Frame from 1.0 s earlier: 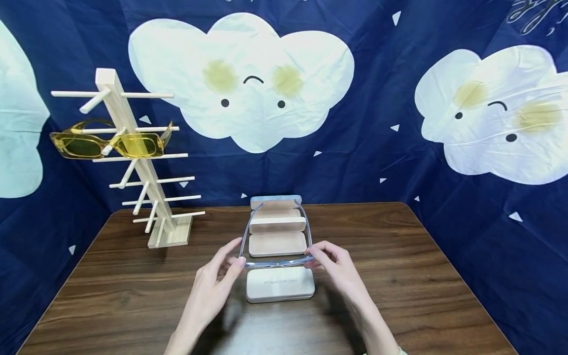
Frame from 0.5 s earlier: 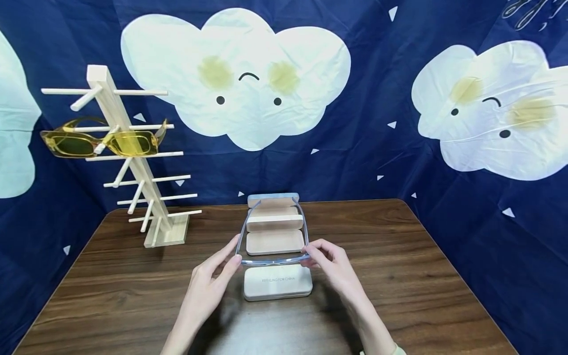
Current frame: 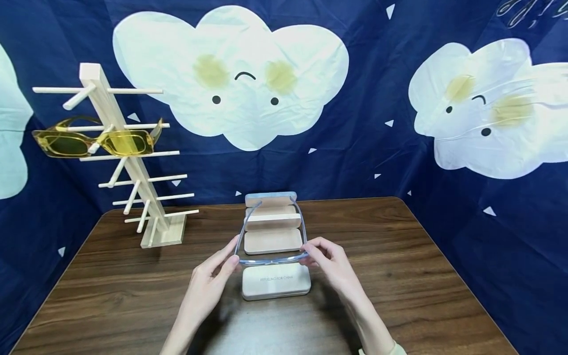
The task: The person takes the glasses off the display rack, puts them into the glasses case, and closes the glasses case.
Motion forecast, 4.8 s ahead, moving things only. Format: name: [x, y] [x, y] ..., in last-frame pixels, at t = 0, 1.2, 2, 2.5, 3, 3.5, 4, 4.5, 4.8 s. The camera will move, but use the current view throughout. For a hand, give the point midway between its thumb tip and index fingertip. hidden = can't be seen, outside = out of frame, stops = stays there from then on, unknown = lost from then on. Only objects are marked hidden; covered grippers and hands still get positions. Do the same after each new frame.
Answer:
left hand: [230, 248] [235, 258] [237, 261] [237, 263] [237, 263] [235, 260] stops
right hand: [295, 248] [297, 248] [297, 248] [297, 249] [296, 241] [289, 247] [287, 252] [287, 258] [288, 260]

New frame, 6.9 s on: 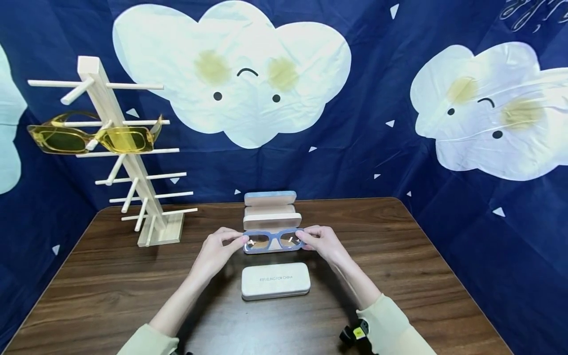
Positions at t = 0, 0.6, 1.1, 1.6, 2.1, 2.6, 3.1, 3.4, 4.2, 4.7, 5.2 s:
left hand: [239, 239] [240, 235] [240, 237] [240, 238] [241, 237] [241, 235] [240, 234] [238, 231] [239, 223] stops
right hand: [289, 237] [288, 233] [285, 235] [286, 235] [287, 235] [288, 235] [289, 233] [293, 229] [291, 219] [288, 221] [287, 224]

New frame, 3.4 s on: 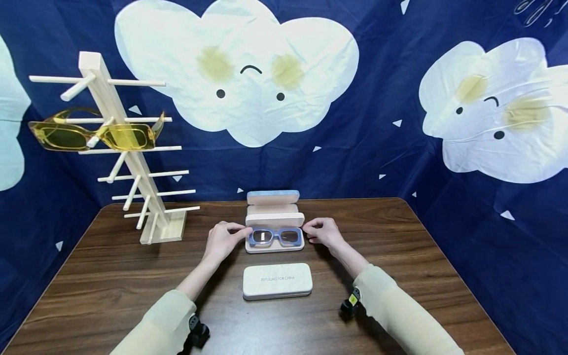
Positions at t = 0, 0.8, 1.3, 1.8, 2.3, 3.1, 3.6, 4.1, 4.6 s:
right hand: [296, 229] [294, 219] [290, 221] [289, 223] [290, 226] [289, 228] [289, 228] [289, 232] [288, 238]

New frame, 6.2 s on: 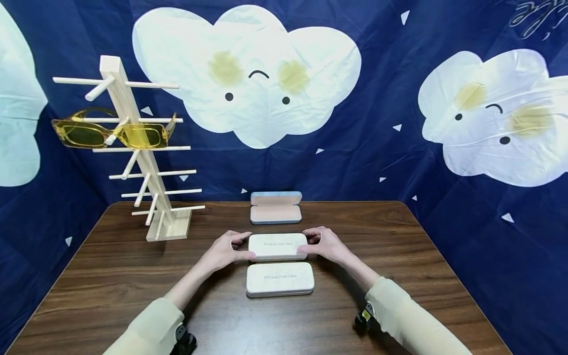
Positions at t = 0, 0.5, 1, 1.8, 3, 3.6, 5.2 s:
yellow sunglasses: [114, 134] [114, 134] [114, 134] [114, 134] [114, 134] [114, 137] [135, 164]
left hand: [245, 243] [226, 228] [202, 214] [115, 188] [48, 137] [51, 131] unknown
right hand: [293, 242] [290, 215] [271, 200] [229, 168] [167, 137] [156, 138] [178, 151]

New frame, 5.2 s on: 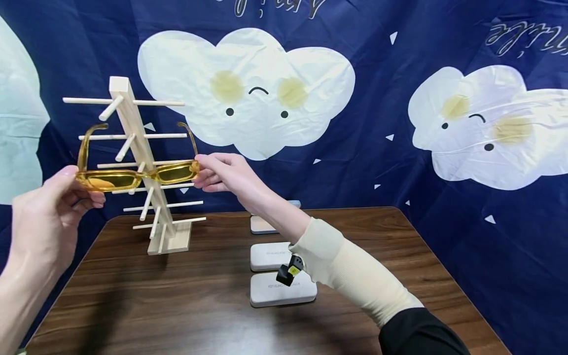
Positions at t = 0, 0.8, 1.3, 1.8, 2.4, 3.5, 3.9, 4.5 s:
yellow sunglasses: [144, 177] [203, 174] [237, 194] [254, 216] [267, 233] [270, 244] stops
right hand: [185, 163] [233, 163] [262, 183] [279, 207] [290, 225] [293, 236] stops

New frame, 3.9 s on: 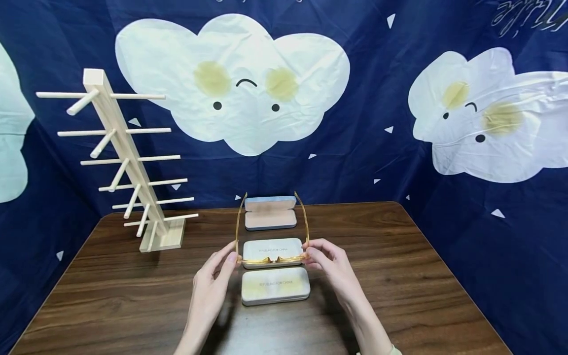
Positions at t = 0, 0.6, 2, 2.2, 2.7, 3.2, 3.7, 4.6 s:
left hand: [226, 248] [237, 252] [240, 260] stops

